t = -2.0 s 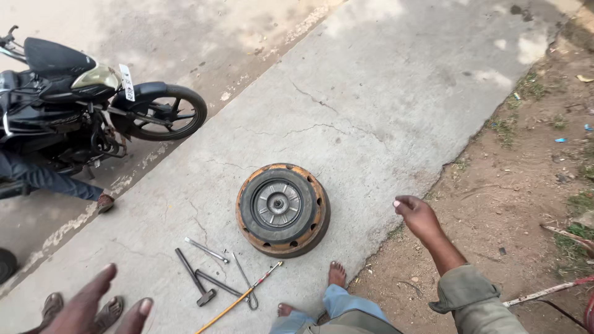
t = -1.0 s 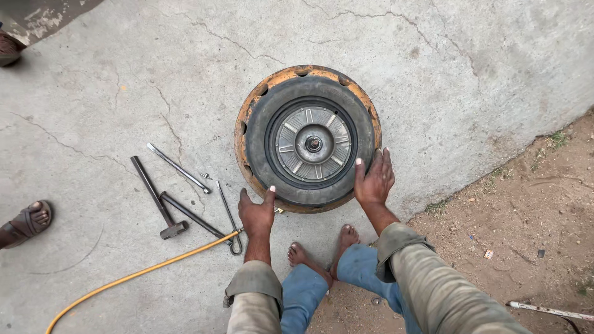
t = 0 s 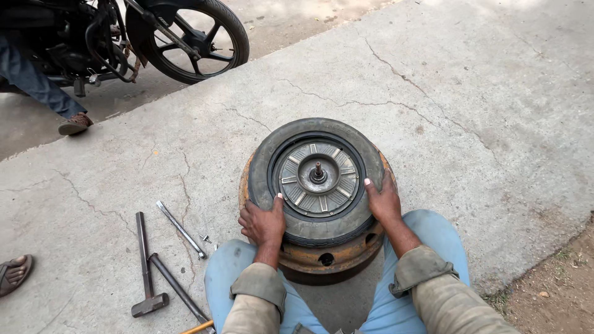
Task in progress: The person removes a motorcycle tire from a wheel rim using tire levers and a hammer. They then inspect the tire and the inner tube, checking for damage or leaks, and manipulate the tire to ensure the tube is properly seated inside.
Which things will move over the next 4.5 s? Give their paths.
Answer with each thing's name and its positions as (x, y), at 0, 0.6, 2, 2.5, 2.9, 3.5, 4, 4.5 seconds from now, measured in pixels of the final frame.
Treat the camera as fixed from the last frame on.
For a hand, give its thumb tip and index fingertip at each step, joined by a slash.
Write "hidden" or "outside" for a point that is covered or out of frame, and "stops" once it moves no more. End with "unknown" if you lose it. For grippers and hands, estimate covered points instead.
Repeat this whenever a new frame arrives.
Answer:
small black tire on hub-motor wheel: (316, 181) (300, 184) (281, 167) (310, 169) (317, 160) (324, 159) (332, 156) (333, 157)
left hand: (281, 197)/(246, 203) (258, 184)/(249, 197) (278, 183)/(234, 173) (288, 188)/(244, 173) (280, 193)/(242, 180) (279, 198)/(237, 176) (278, 204)/(236, 177) (277, 206)/(234, 181)
right hand: (365, 179)/(388, 167) (362, 183)/(374, 173) (308, 224)/(293, 215) (339, 145)/(321, 140) (324, 136)/(321, 134) (325, 147)/(316, 140) (286, 172)/(269, 166) (327, 157)/(307, 142)

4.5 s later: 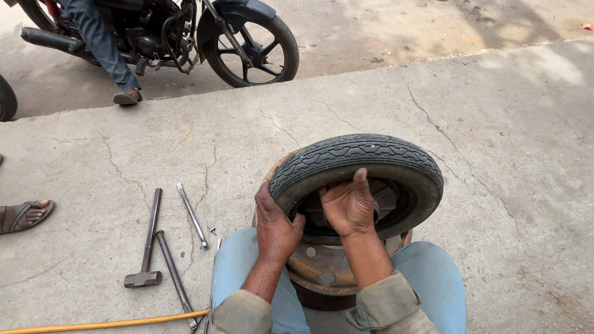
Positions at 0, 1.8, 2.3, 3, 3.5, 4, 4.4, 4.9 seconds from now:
small black tire on hub-motor wheel: (356, 188) hidden hidden (337, 161) (370, 186) (369, 192) (374, 186) (379, 190)
flat silver tire lever: (192, 215) (192, 215) (197, 196) (192, 236) (248, 128) (347, 121) (345, 121) (343, 129)
thin loop-handled tire lever: (223, 258) (223, 258) (223, 258) (201, 256) (237, 185) (342, 173) (355, 148) (362, 141)
left hand: (298, 215)/(266, 180) (196, 257)/(186, 261) (230, 245)/(222, 248) (209, 268)/(197, 270) (245, 162)/(245, 173) (359, 122)/(354, 139) (359, 103)/(360, 129) (347, 113)/(356, 129)

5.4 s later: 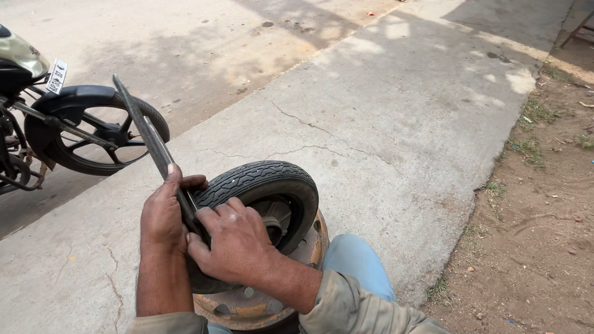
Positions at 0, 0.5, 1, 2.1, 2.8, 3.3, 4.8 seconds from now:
small black tire on hub-motor wheel: (251, 223) (246, 232) (246, 221) (185, 188) (224, 221) (232, 218) (234, 219)
flat silver tire lever: (169, 165) (179, 172) (209, 114) (182, 96) (212, 95) (198, 85) (165, 96)
thin loop-handled tire lever: (156, 160) (189, 208) (185, 198) (163, 182) (186, 235) (197, 230) (199, 233)
left hand: (172, 167)/(199, 181) (151, 171)/(192, 184) (186, 189)/(187, 165) (192, 183)/(174, 200) (216, 215)/(204, 239) (224, 213)/(214, 235) (228, 214)/(218, 237)
right hand: (197, 243)/(208, 224) (209, 222)/(216, 213) (233, 151)/(241, 143) (218, 139)/(225, 128) (279, 158)/(286, 159) (263, 109)/(287, 101) (245, 120)/(244, 117)

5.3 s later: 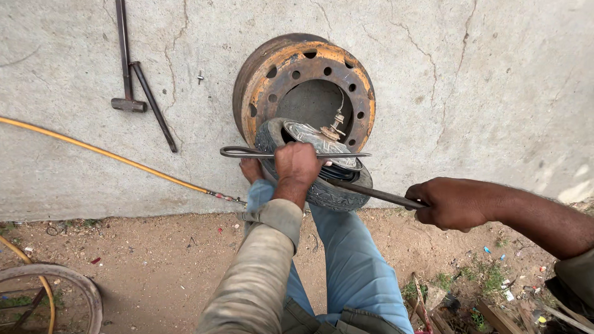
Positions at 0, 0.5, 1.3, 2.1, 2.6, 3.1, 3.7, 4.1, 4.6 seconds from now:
small black tire on hub-motor wheel: (314, 164) (313, 169) (303, 163) (304, 170) (304, 167) (304, 159) (315, 139) (319, 140) (325, 139)
flat silver tire lever: (385, 197) (353, 208) (336, 196) (315, 200) (336, 188) (319, 183) (322, 166) (318, 164) (324, 162)
thin loop-handled tire lever: (295, 154) (287, 148) (288, 140) (290, 140) (288, 141) (287, 127) (270, 120) (278, 135) (271, 159)
left hand: (328, 164)/(309, 159) (322, 151)/(297, 148) (313, 145)/(300, 134) (317, 144)/(302, 134) (316, 144)/(299, 135) (318, 130)/(298, 122) (263, 133)/(258, 133) (271, 147)/(265, 146) (293, 142)/(284, 153)
right hand: (415, 218)/(418, 216) (363, 233)/(363, 238) (343, 231)/(345, 204) (311, 249)/(322, 218) (350, 218)/(347, 195) (319, 229)/(327, 200) (317, 211)/(325, 182) (310, 207)/(318, 180) (313, 211)/(323, 180)

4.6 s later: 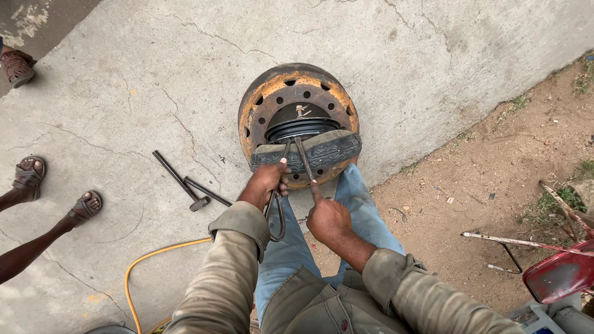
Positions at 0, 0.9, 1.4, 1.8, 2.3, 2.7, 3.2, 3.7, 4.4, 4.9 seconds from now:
small black tire on hub-motor wheel: (306, 148) (288, 144) (286, 148) (286, 151) (292, 155) (295, 145) (288, 152) (291, 148) (297, 140) (288, 135)
flat silver tire lever: (308, 170) (299, 153) (300, 153) (300, 152) (299, 157) (295, 150) (293, 147) (293, 143) (301, 139) (296, 136)
thin loop-handled tire lever: (279, 186) (265, 162) (284, 167) (286, 166) (292, 170) (293, 166) (299, 154) (295, 153) (298, 156) (274, 143)
left hand: (287, 164)/(288, 175) (280, 174)/(265, 159) (293, 165)/(284, 164) (294, 155)/(295, 166) (273, 163)/(269, 165) (284, 170)/(263, 145) (284, 180)/(256, 163) (280, 161)/(264, 157) (301, 151)/(307, 151) (300, 165)/(280, 157)
right hand: (317, 213)/(318, 183) (310, 181)/(308, 158) (309, 185)/(301, 163) (306, 189)/(299, 170) (311, 188)/(289, 173) (305, 183)/(290, 171) (306, 161)/(292, 154) (304, 160)/(288, 153) (321, 175)/(295, 157) (313, 157)/(314, 147)

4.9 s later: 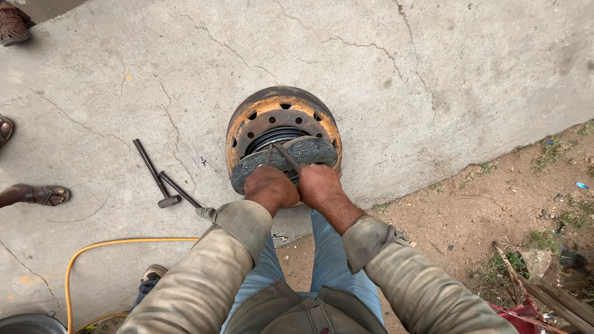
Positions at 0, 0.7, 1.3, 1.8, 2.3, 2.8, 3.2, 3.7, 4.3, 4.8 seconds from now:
small black tire on hub-motor wheel: (283, 160) (288, 157) (290, 170) (293, 171) (302, 165) (305, 161) (297, 159) (303, 166) (295, 166) (302, 165)
flat silver tire lever: (291, 161) (298, 143) (295, 131) (338, 142) (308, 146) (314, 134) (317, 135) (322, 137) (318, 139) (313, 142)
thin loop-handled tire lever: (267, 165) (274, 158) hidden hidden (272, 135) (239, 138) (216, 139) (190, 141) (168, 164) (168, 164)
left hand: (289, 192)/(270, 180) (295, 180)/(273, 160) (286, 158)/(281, 156) (275, 151)/(273, 146) (277, 141)/(275, 136) (266, 145)/(262, 142) (259, 151)/(244, 139) (192, 161)/(183, 158) (248, 166)/(244, 163) (276, 152)/(275, 154)
right hand: (304, 186)/(306, 175) (308, 161)/(310, 151) (313, 126)/(316, 123) (316, 179)/(319, 190) (280, 156)/(278, 155) (282, 153)/(278, 153) (289, 150)/(286, 153) (294, 150)/(290, 157) (297, 148)/(286, 150) (294, 151)/(284, 152)

